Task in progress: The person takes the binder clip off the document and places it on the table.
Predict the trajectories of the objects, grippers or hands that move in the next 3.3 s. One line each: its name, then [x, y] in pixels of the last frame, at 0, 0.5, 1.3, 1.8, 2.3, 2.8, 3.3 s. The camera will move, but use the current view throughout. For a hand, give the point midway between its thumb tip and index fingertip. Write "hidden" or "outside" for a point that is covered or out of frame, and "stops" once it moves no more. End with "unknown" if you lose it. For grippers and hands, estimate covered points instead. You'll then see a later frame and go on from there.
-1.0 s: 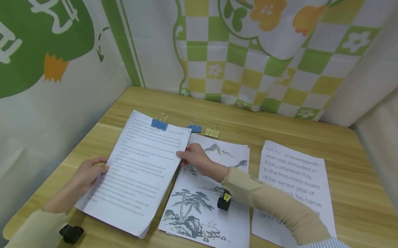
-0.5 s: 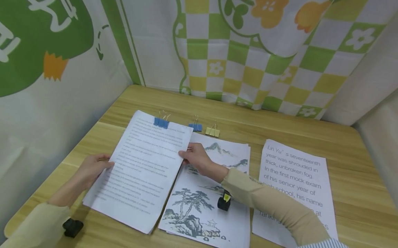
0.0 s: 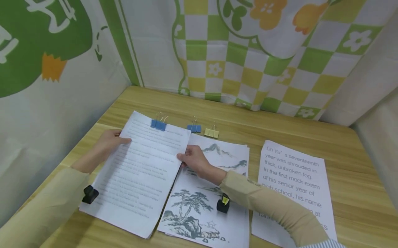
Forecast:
blue binder clip: [159, 125] [158, 126] [158, 128] [159, 126] [159, 117] [167, 118] hidden
left hand: [126, 136] [144, 118] [161, 117] [160, 116] [159, 106] [167, 111] unknown

